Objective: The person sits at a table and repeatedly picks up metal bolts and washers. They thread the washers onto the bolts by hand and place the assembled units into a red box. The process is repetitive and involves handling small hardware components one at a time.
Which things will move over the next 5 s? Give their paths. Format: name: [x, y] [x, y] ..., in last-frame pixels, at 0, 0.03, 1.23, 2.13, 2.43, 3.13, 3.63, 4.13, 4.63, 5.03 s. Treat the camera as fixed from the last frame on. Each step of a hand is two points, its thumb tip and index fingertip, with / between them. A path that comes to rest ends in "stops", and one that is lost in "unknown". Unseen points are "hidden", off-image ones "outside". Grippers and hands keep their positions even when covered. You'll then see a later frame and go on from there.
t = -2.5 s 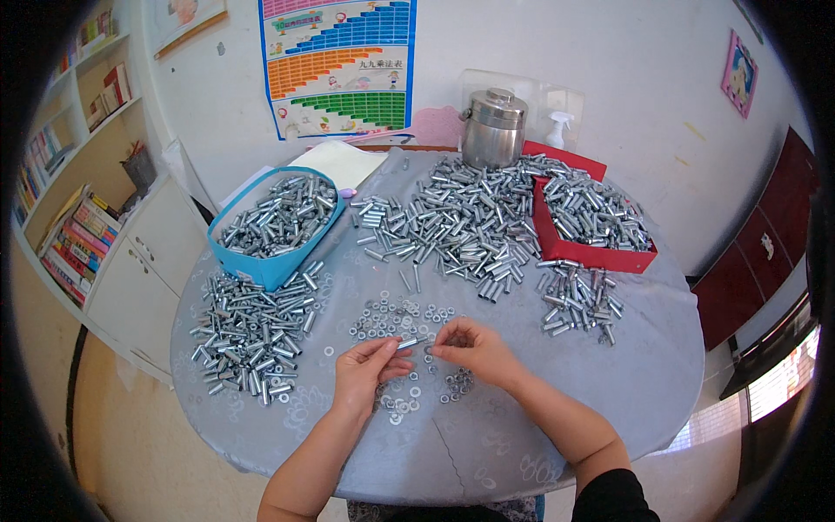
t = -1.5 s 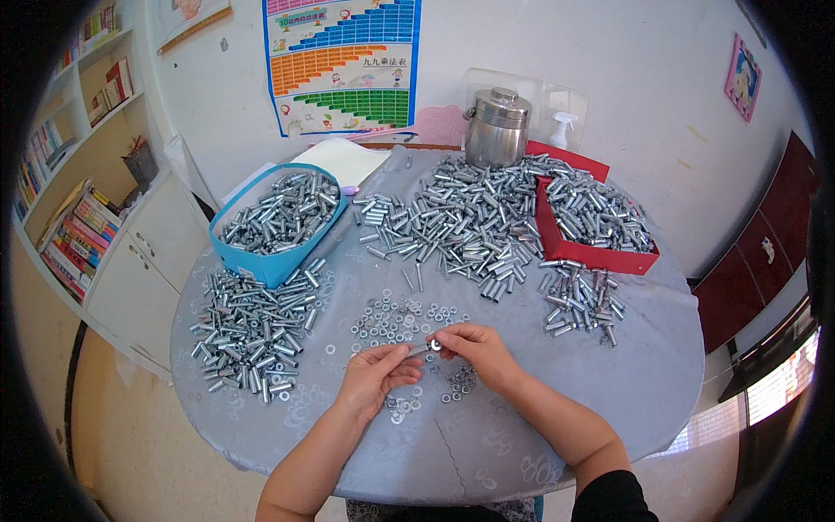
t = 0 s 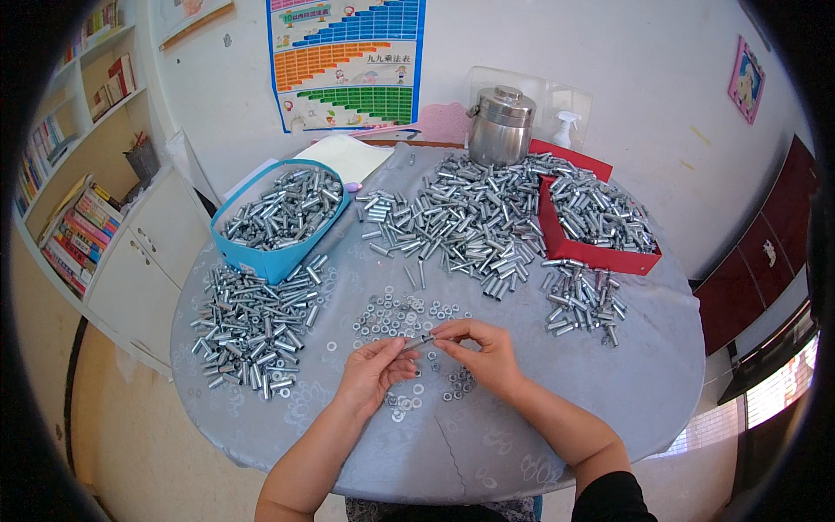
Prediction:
steel expansion bolt with sleeve: [415, 343] [415, 343] [418, 345] [412, 340] [414, 340] [478, 299] [562, 271] hidden hidden hidden
steel bolt: hidden hidden hidden hidden hidden hidden hidden hidden [494, 255] [423, 341]
right hand: [442, 345]/[441, 335] [442, 346]/[440, 336] [440, 349]/[439, 334] [450, 331]/[436, 342] [446, 334]/[434, 342] [485, 306]/[487, 290] [565, 279]/[566, 273] [477, 277]/[482, 269] [489, 263]/[489, 257] [442, 336]/[436, 329]

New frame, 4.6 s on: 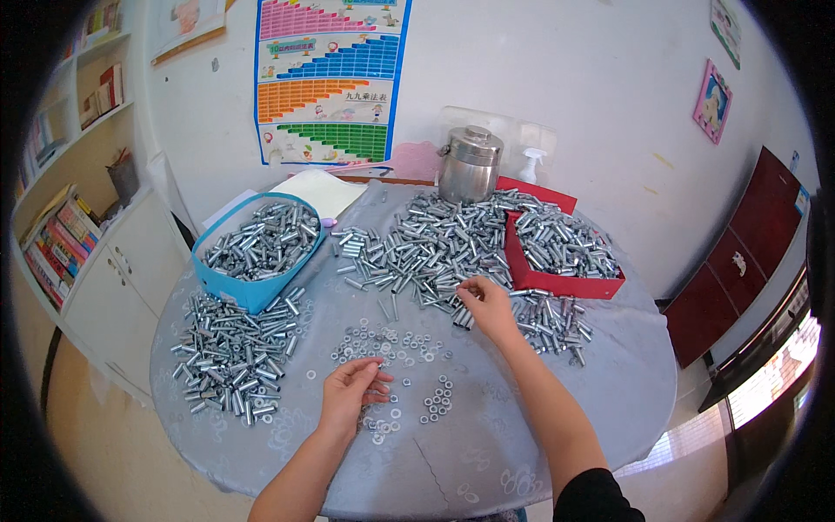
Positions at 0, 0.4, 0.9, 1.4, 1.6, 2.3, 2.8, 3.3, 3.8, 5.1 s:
steel bolt: [465, 287] [400, 368] stops
steel sleeve tube: hidden hidden [474, 316] [449, 324] [434, 338] [402, 367] stops
flat steel washer: hidden hidden hidden hidden hidden hidden [428, 355] [416, 365] hidden [406, 365]
right hand: [459, 295]/[459, 289] [417, 363]/[411, 356] [484, 328]/[476, 320] [452, 334]/[448, 318] [440, 344]/[436, 329] [423, 364]/[418, 349] [437, 360]/[437, 350] [424, 363]/[417, 359] [415, 370]/[407, 362] [418, 370]/[418, 360]

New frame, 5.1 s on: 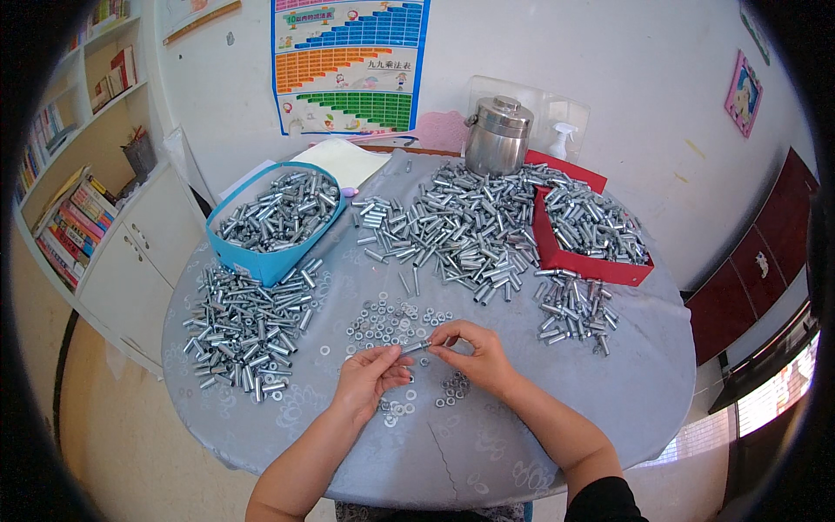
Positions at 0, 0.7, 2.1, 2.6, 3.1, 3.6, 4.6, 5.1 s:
steel bolt: [414, 347] hidden [411, 350] [416, 351] [406, 345] [407, 346] [571, 291] hidden
right hand: [436, 350]/[437, 340] [438, 348]/[438, 333] [434, 348]/[435, 348] [444, 336]/[441, 356] [442, 338]/[426, 345] [443, 335]/[428, 350] [569, 295]/[575, 293] [502, 303]/[510, 291]

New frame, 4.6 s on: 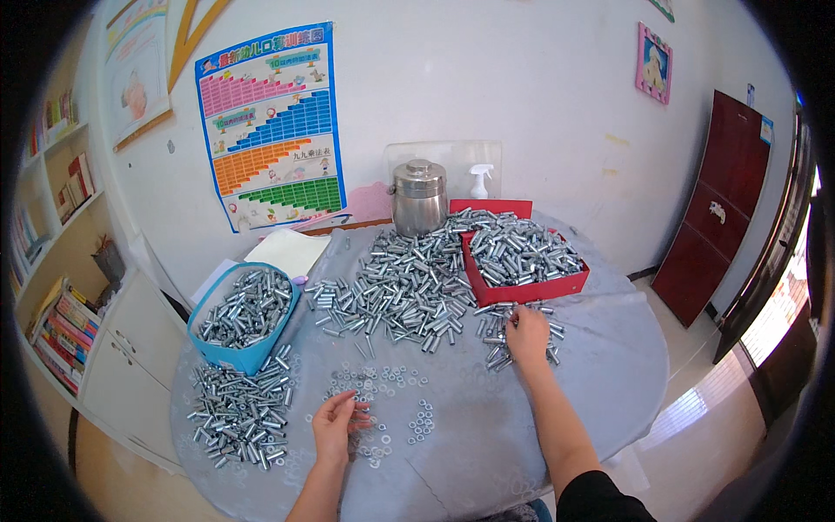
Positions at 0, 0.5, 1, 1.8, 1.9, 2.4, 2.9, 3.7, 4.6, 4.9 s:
steel bolt: [360, 351] [360, 351] [352, 352] [394, 376] [402, 379] [402, 378] [374, 379] [380, 392] [365, 388] [367, 389]
steel sleeve tube: hidden [451, 338] [444, 343] [421, 350] [418, 354] [406, 374] [372, 378] [379, 393] [365, 389] [367, 390]
flat steel washer: hidden hidden hidden hidden hidden hidden [416, 381] [390, 382] [370, 384] [373, 386]
left hand: [351, 401]/[354, 393] [346, 399]/[350, 393] [361, 357]/[349, 359] [386, 381]/[385, 381] [390, 386]/[389, 387] [394, 381]/[400, 381] [364, 383]/[369, 381] [367, 398]/[373, 393] [352, 394]/[361, 395] [356, 395]/[363, 397]
right hand: [510, 321]/[515, 319] [452, 345]/[456, 333] [446, 348]/[444, 336] [424, 353]/[422, 342] [422, 359]/[419, 345] [409, 379]/[406, 367] [419, 386]/[420, 376] [397, 380]/[394, 376] [392, 401]/[393, 392] [392, 386]/[393, 381]

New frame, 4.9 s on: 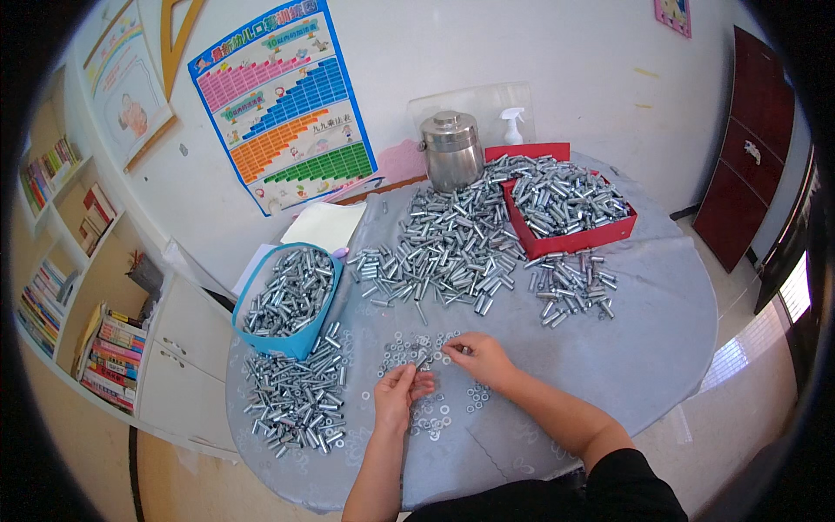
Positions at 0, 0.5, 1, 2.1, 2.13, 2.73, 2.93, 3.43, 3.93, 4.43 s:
steel bolt: [421, 360] [428, 365] [428, 364] [424, 363] [425, 363] [438, 367] [440, 366] [559, 273] hidden hidden
steel sleeve tube: [421, 360] [428, 365] [427, 364] [423, 364] [424, 364] [435, 368] [440, 366] hidden hidden hidden
steel sleeve tube: hidden hidden hidden hidden hidden hidden hidden hidden [482, 309] [451, 297]
small steel hex nut: hidden hidden [453, 347] [433, 355] [434, 355] [448, 363] hidden hidden hidden hidden
right hand: [447, 354]/[447, 348] [444, 356]/[440, 342] [456, 350]/[461, 338] [449, 345]/[447, 361] [449, 344]/[445, 359] [452, 344]/[445, 352] [441, 363]/[436, 358] [557, 275]/[558, 270] [494, 308]/[487, 304] [449, 302]/[454, 292]

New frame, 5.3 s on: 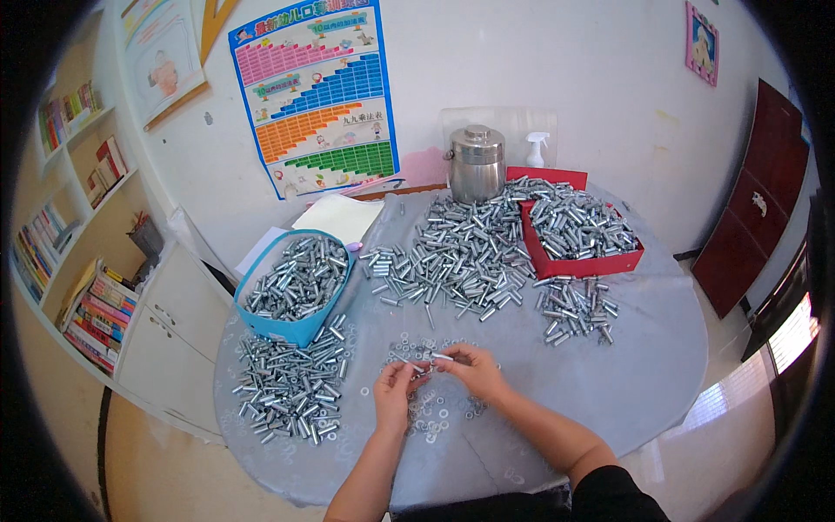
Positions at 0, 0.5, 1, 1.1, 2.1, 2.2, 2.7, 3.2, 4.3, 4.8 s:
steel bolt: [412, 365] [424, 368] [423, 377] [392, 366] [390, 365] [394, 367] [410, 371] [425, 378] [432, 374] [416, 372]
steel sleeve tube: [442, 358] [443, 356] [426, 377] [392, 366] [390, 365] [394, 367] [410, 371] [424, 379] [430, 375] hidden
flat steel washer: hidden hidden hidden hidden hidden hidden [444, 404] [438, 376] [437, 371] hidden
left hand: [409, 366]/[417, 365] [419, 370]/[427, 374] [411, 365]/[422, 371] [381, 359]/[396, 365] [376, 356]/[394, 361] [382, 356]/[399, 362] [397, 359]/[413, 368] [411, 363]/[423, 378] [424, 370]/[430, 376] [410, 366]/[415, 370]
right hand: [441, 362]/[438, 356] [453, 359]/[443, 352] [433, 384]/[431, 362] [427, 397]/[421, 373] [460, 386]/[450, 374] [458, 403]/[451, 392] [448, 407]/[445, 400] [440, 383]/[437, 370] [444, 374]/[442, 366] [463, 385]/[460, 378]

